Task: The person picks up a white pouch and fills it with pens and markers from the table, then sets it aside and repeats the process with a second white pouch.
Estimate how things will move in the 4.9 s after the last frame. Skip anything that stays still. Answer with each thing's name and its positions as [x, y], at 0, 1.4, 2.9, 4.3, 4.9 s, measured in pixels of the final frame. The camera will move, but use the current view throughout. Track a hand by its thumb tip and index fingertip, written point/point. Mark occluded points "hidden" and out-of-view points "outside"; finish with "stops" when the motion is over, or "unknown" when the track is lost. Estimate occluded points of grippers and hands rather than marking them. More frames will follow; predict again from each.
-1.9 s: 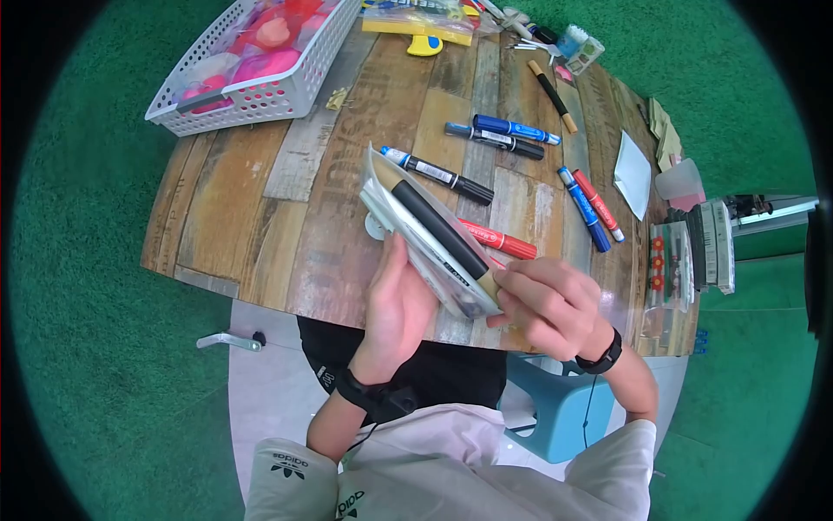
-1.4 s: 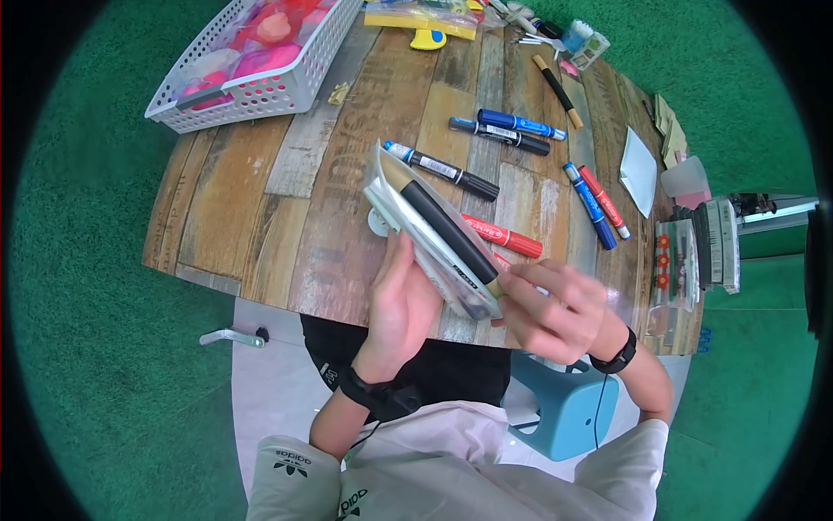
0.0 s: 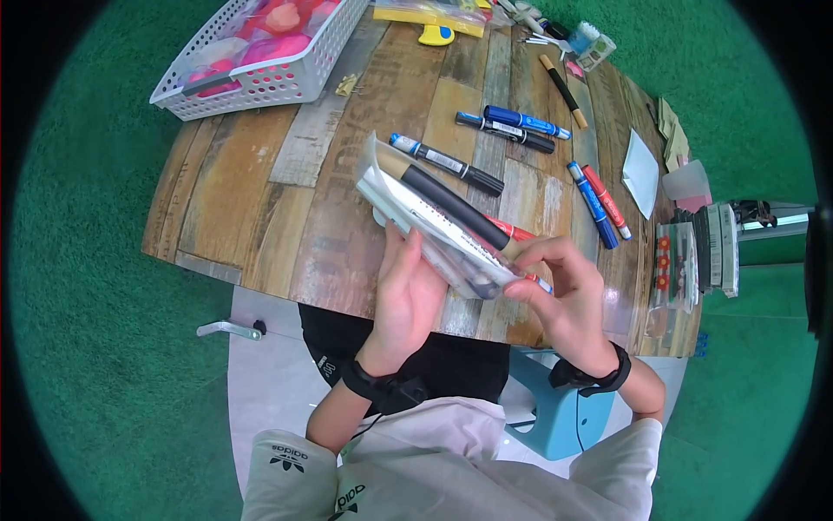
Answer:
translucent pouch of pens: [440, 224] [478, 303] [526, 313] stops
black pen with gold ends: [453, 206] [475, 295] [515, 298] stops
left hand: [401, 228]/[431, 195] [402, 308]/[411, 315] [523, 313]/[535, 295] [528, 328]/[535, 305] [520, 320]/[526, 309]
right hand: [502, 293]/[516, 266] [546, 321]/[545, 305] [528, 334]/[544, 303] [538, 340]/[548, 332] [542, 345]/[557, 342]

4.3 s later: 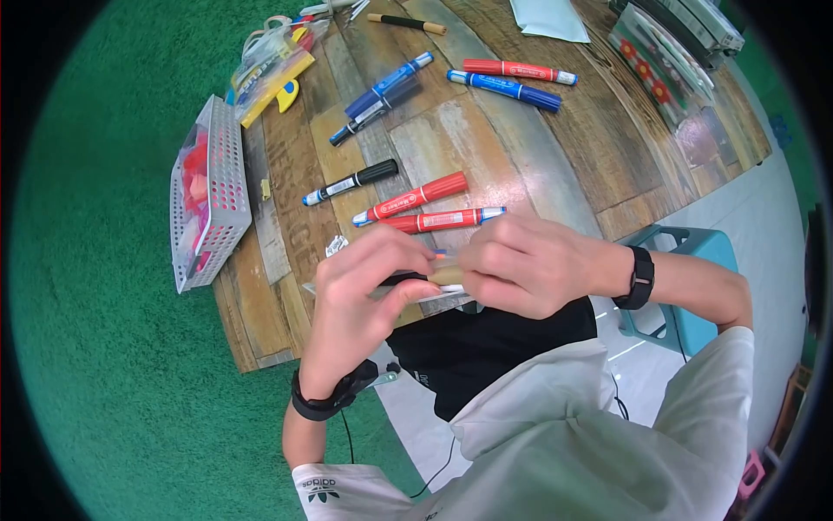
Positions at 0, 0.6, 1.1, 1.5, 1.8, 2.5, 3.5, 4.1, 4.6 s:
translucent pouch of pens: [427, 280] [424, 282] [409, 283] [420, 280] [417, 281] [372, 271] [381, 268] [380, 261] [368, 275]
black pen with gold ends: [404, 277] [396, 279] [402, 277] [408, 274] [410, 276] [371, 269] [376, 262] [375, 256] hidden
left hand: [440, 288]/[423, 266] [431, 283]/[419, 274] [428, 285]/[422, 277] [444, 307]/[426, 285] [440, 304]/[420, 285] [441, 299]/[428, 292] [326, 287]/[323, 272] [326, 283]/[321, 277] [337, 272]/[334, 275]
right hand: [486, 285]/[479, 274] [473, 294]/[479, 285] [472, 292]/[478, 278] [490, 292]/[485, 277] [489, 284]/[487, 273] [488, 277]/[483, 270] [487, 238]/[478, 234] [482, 235]/[473, 221] [400, 287]/[361, 270]

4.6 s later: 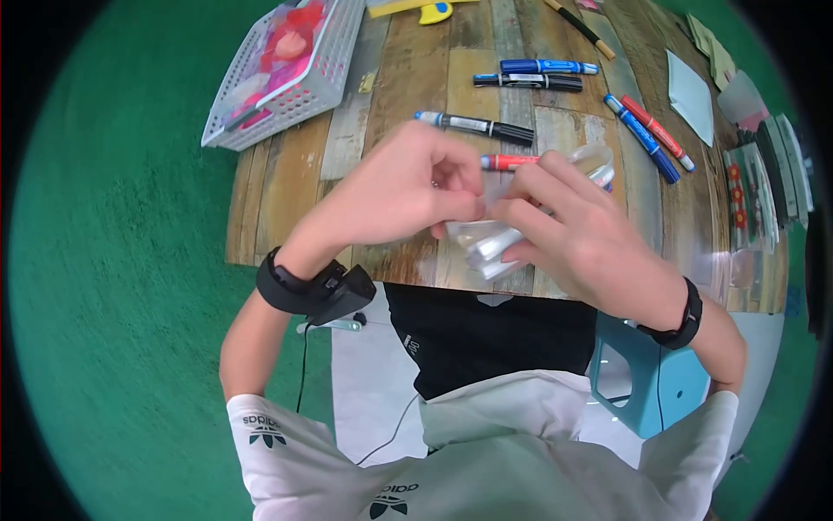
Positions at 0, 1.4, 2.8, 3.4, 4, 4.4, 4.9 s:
translucent pouch of pens: [508, 228] [566, 211] [386, 66] [422, 65] [409, 83] [438, 73] [452, 72]
black pen with gold ends: hidden [572, 214] [377, 60] [416, 63] [401, 81] [434, 73] hidden
blue marker: [642, 137] [642, 137] [642, 137] [642, 137] [638, 140] [618, 44] [453, 42]
left hand: [470, 206]/[463, 207] [502, 225]/[501, 220] [341, 54]/[401, 31] [385, 41]/[437, 38] [397, 50]/[443, 38] [399, 49]/[441, 47] [395, 50]/[438, 33]
right hand: [526, 256]/[515, 220] [559, 263]/[563, 249] outside [624, 38]/[626, 37] [653, 166]/[665, 157] [630, 68]/[656, 87] [437, 25]/[487, 28]

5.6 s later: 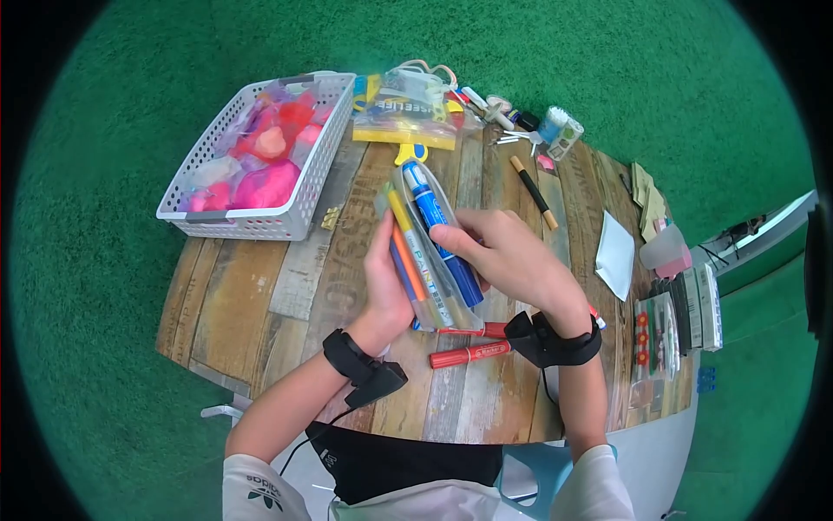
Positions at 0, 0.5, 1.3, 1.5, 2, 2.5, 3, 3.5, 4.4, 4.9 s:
translucent pouch of pens: [427, 254] [425, 252] [399, 238] [411, 238] [440, 266] [438, 257] [447, 274] [433, 247] [547, 297] [634, 344]
blue marker: [441, 234] [434, 243] [398, 207] [414, 214] [452, 252] [449, 247] [463, 267] [439, 238] [588, 274] [656, 328]
left hand: [382, 213]/[428, 207] [375, 216]/[426, 216] [357, 207]/[398, 196] [367, 204]/[408, 194] [407, 211]/[441, 213] [406, 210]/[441, 214] [419, 215]/[457, 220] [395, 206]/[436, 206] [440, 238]/[479, 239] [436, 235]/[482, 251]
right hand: [436, 232]/[455, 251] [433, 237]/[447, 262] [454, 280]/[439, 227] [451, 309]/[429, 230] [465, 232]/[451, 187] [458, 238]/[446, 192] [475, 210]/[462, 189] [465, 206]/[467, 191] [577, 300]/[582, 288] [648, 347]/[657, 348]

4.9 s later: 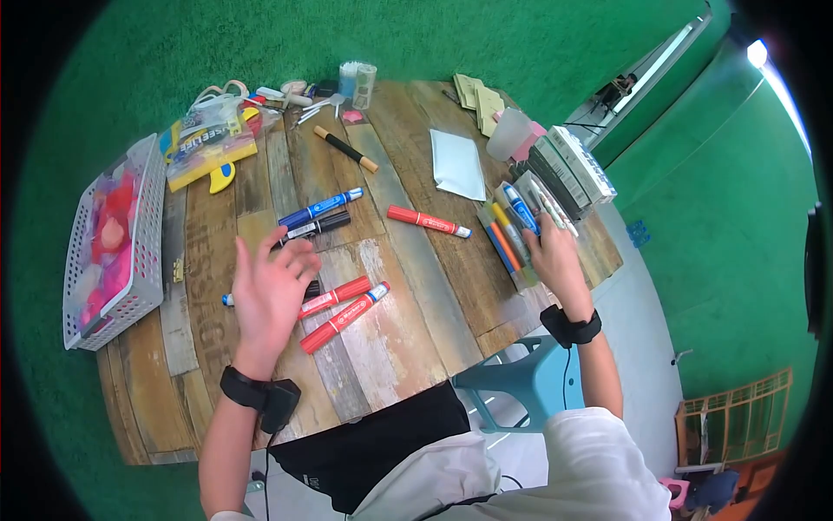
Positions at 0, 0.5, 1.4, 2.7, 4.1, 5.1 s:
translucent pouch of pens: [512, 234] [518, 230] [530, 232] stops
blue marker: [519, 208] [531, 212] hidden [543, 225] stops
white pouch with orange print: [457, 163] [457, 163] [457, 163] [325, 94] [372, 57] [223, 217]
left hand: [237, 238]/[285, 229] [200, 243]/[237, 228] [198, 240]/[237, 226] [178, 235]/[219, 218] [177, 235]/[217, 221] [192, 242]/[219, 209]
right hand: [526, 230]/[538, 227] [536, 231]/[550, 230] [482, 177]/[484, 164] [366, 75]/[377, 68] [436, 30]/[446, 34] [244, 230]/[247, 216]

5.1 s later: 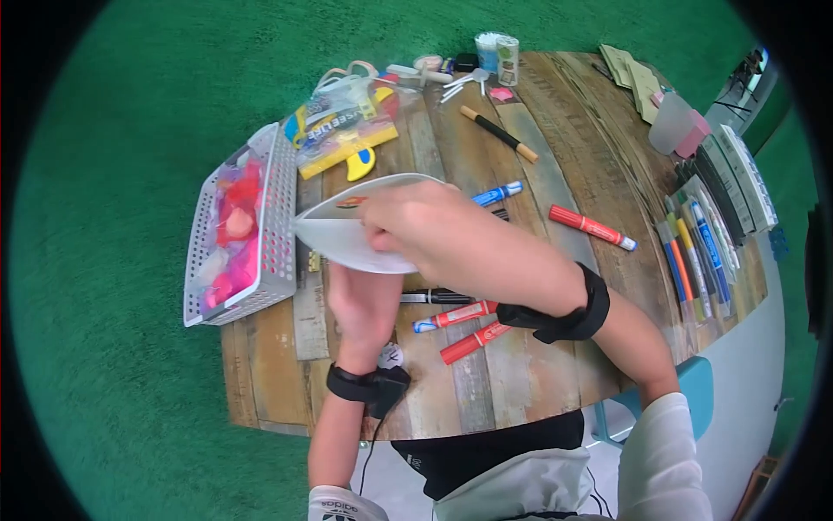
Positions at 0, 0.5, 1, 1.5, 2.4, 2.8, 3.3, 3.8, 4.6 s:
white pouch with orange print: [358, 228] [388, 230] [389, 218] [373, 219] [347, 231] [337, 230] [346, 229] [362, 225] [366, 230]
red marker: [592, 227] [592, 227] [592, 227] [592, 227] [576, 223] [498, 256] [486, 288] stops
black pen with gold ends: [498, 133] [498, 133] [498, 133] [498, 133] [498, 133] [498, 133] [487, 126] [451, 133] [388, 230]
left hand: [323, 251]/[355, 210] [337, 255]/[380, 212] [338, 250]/[382, 207] [344, 240]/[378, 205] [304, 244]/[354, 205] [292, 246]/[336, 207] [295, 245]/[339, 206] [297, 247]/[342, 214] [302, 246]/[336, 212]
right hand: [382, 249]/[386, 232] [390, 260]/[381, 212] [383, 254]/[374, 219] [387, 252]/[386, 234] [589, 239]/[590, 218] [520, 266]/[520, 244] [488, 151]/[497, 140] [460, 144]/[459, 134] [384, 222]/[386, 190]

